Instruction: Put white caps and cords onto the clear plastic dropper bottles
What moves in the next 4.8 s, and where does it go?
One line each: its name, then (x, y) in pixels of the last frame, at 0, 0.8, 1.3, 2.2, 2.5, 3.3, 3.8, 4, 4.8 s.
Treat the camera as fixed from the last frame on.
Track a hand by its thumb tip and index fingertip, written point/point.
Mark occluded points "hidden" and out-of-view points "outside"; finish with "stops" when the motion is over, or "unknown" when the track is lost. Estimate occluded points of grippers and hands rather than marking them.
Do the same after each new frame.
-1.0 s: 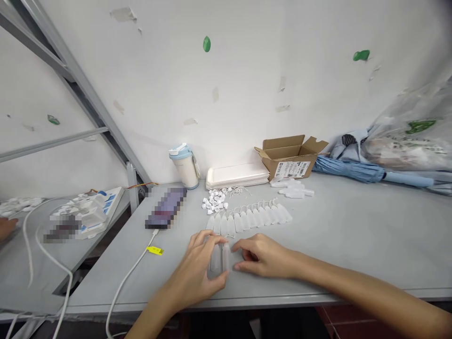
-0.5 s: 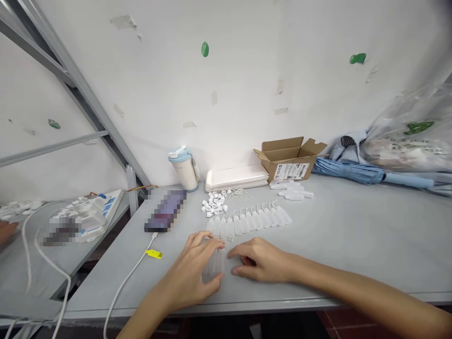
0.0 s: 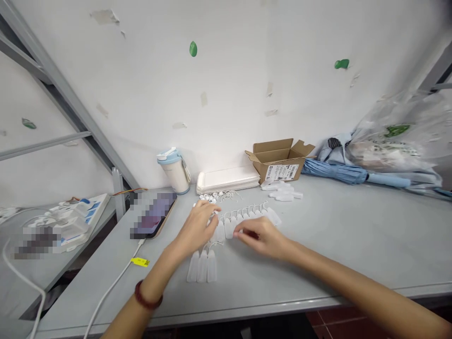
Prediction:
clear plastic dropper bottle: hidden (268, 187) (266, 188) (242, 200) (242, 203) (241, 203) (246, 206) stops
white cap with thin cord: hidden hidden (214, 190) (229, 195) (233, 199) (234, 197) (240, 201) (241, 198) (239, 194)
left hand: (215, 216)/(222, 213) (216, 200)/(230, 195) (208, 197)/(217, 185) (227, 199)/(234, 197) (231, 201)/(235, 199) (233, 201)/(238, 197) (239, 207)/(247, 199) (239, 205)/(244, 199) (243, 204)/(245, 207)
right hand: (238, 233)/(235, 237) (274, 190)/(267, 186) (273, 185)/(264, 183) (255, 201)/(248, 197) (249, 205)/(248, 203) (245, 210)/(244, 205) (247, 211)/(240, 195) (249, 210)/(241, 198) (246, 216)/(243, 204)

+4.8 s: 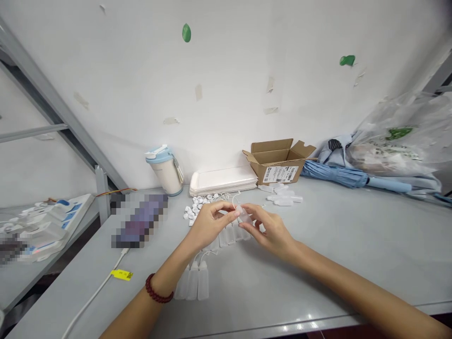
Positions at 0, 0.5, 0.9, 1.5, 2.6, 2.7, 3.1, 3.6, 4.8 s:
clear plastic dropper bottle: (242, 215) (242, 212) (239, 223) (216, 281) (214, 275) stops
white cap with thin cord: (235, 199) (238, 201) (239, 206) (217, 257) (214, 251) stops
left hand: (240, 211)/(242, 213) (236, 214)/(240, 208) (239, 235)/(241, 217) (212, 298)/(219, 268) (207, 250)/(196, 238) (207, 249)/(196, 238) (210, 248)/(197, 238) (212, 247)/(199, 231) (207, 300)/(197, 262)
right hand: (243, 223)/(240, 209) (244, 218)/(240, 208) (238, 225)/(237, 217) (218, 270)/(217, 274) (214, 250)/(230, 243) (215, 250)/(230, 242) (212, 249)/(227, 241) (238, 244)/(246, 227) (209, 305)/(230, 288)

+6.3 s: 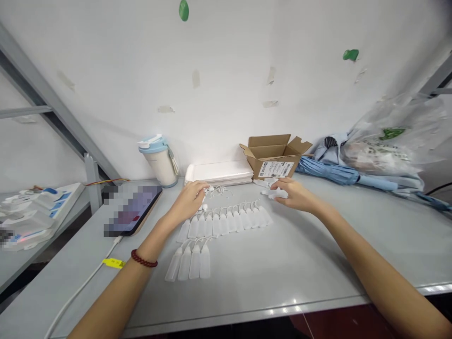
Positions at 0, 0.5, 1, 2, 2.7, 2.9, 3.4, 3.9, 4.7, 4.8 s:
clear plastic dropper bottle: (278, 193) (277, 192) (239, 217) (245, 212) (242, 217) (241, 219) (230, 243) (219, 263) (214, 257) (213, 257)
white cap with thin cord: (209, 189) (204, 197) (232, 210) (235, 199) (238, 199) (237, 199) (228, 218) (218, 243) (217, 240) (216, 240)
left hand: (204, 191)/(212, 189) (206, 198)/(210, 199) (229, 210)/(233, 212) (231, 217)/(245, 211) (243, 228)/(246, 209) (244, 229)/(246, 212) (230, 260)/(232, 229) (218, 287)/(224, 250) (214, 279)/(220, 248) (213, 279)/(220, 248)
right hand: (277, 198)/(272, 193) (274, 196)/(273, 192) (240, 220)/(238, 212) (242, 210)/(241, 205) (246, 210)/(246, 207) (246, 213)/(246, 210) (239, 242)/(236, 235) (229, 259)/(222, 259) (228, 262)/(217, 253) (227, 264)/(217, 253)

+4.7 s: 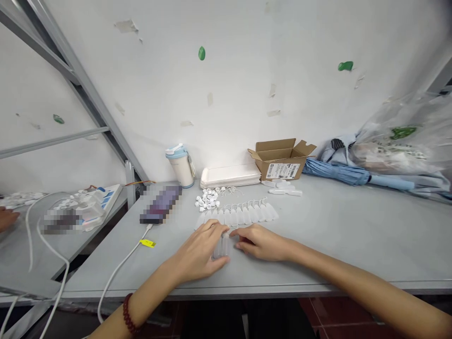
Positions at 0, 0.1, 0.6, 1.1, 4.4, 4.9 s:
left hand: (225, 257)/(230, 233) (225, 257)/(230, 233) (232, 256)/(234, 230) (230, 188)/(233, 190) unknown
right hand: (237, 245)/(228, 239) (236, 246)/(228, 239) (237, 249)/(228, 240) (271, 191)/(264, 189) (273, 199)/(266, 193) (272, 200)/(265, 194)

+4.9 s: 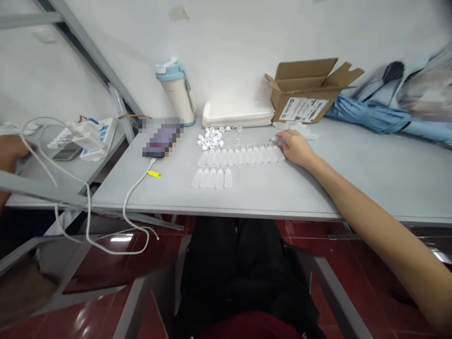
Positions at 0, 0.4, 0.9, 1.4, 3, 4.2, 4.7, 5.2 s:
clear plastic dropper bottle: hidden hidden (289, 130) (264, 136) (276, 134) (273, 139) (279, 136) (273, 140)
white cap with thin cord: hidden hidden (239, 128) (257, 131) (265, 126) (260, 131) (269, 125) (262, 131)
right hand: (281, 143)/(274, 137) (281, 143)/(276, 137) (283, 133)/(281, 127) (265, 141)/(261, 130) (274, 141)/(271, 130) (272, 144)/(269, 140) (278, 139)/(274, 136) (271, 143)/(269, 134)

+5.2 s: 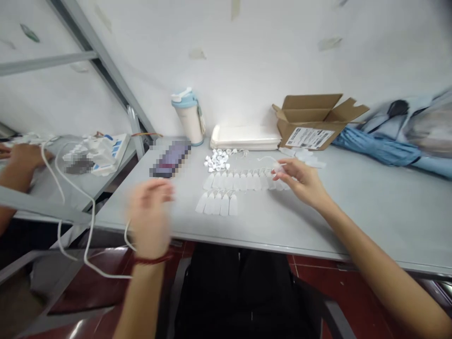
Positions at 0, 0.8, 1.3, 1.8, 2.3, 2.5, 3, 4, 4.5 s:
clear plastic dropper bottle: (280, 170) (274, 176) (267, 190) (251, 213) (244, 208) (244, 207) (245, 210) (245, 209) (242, 206)
white cap with thin cord: (269, 161) (267, 159) (266, 172) (248, 194) (248, 193) (248, 193) hidden hidden hidden
right hand: (278, 174)/(276, 164) (273, 172)/(269, 169) (268, 182)/(258, 177) (254, 206)/(248, 210) (255, 211)/(251, 203) (251, 213)/(249, 202) (251, 214)/(248, 205) (247, 221)/(248, 205) (247, 217)/(246, 205)

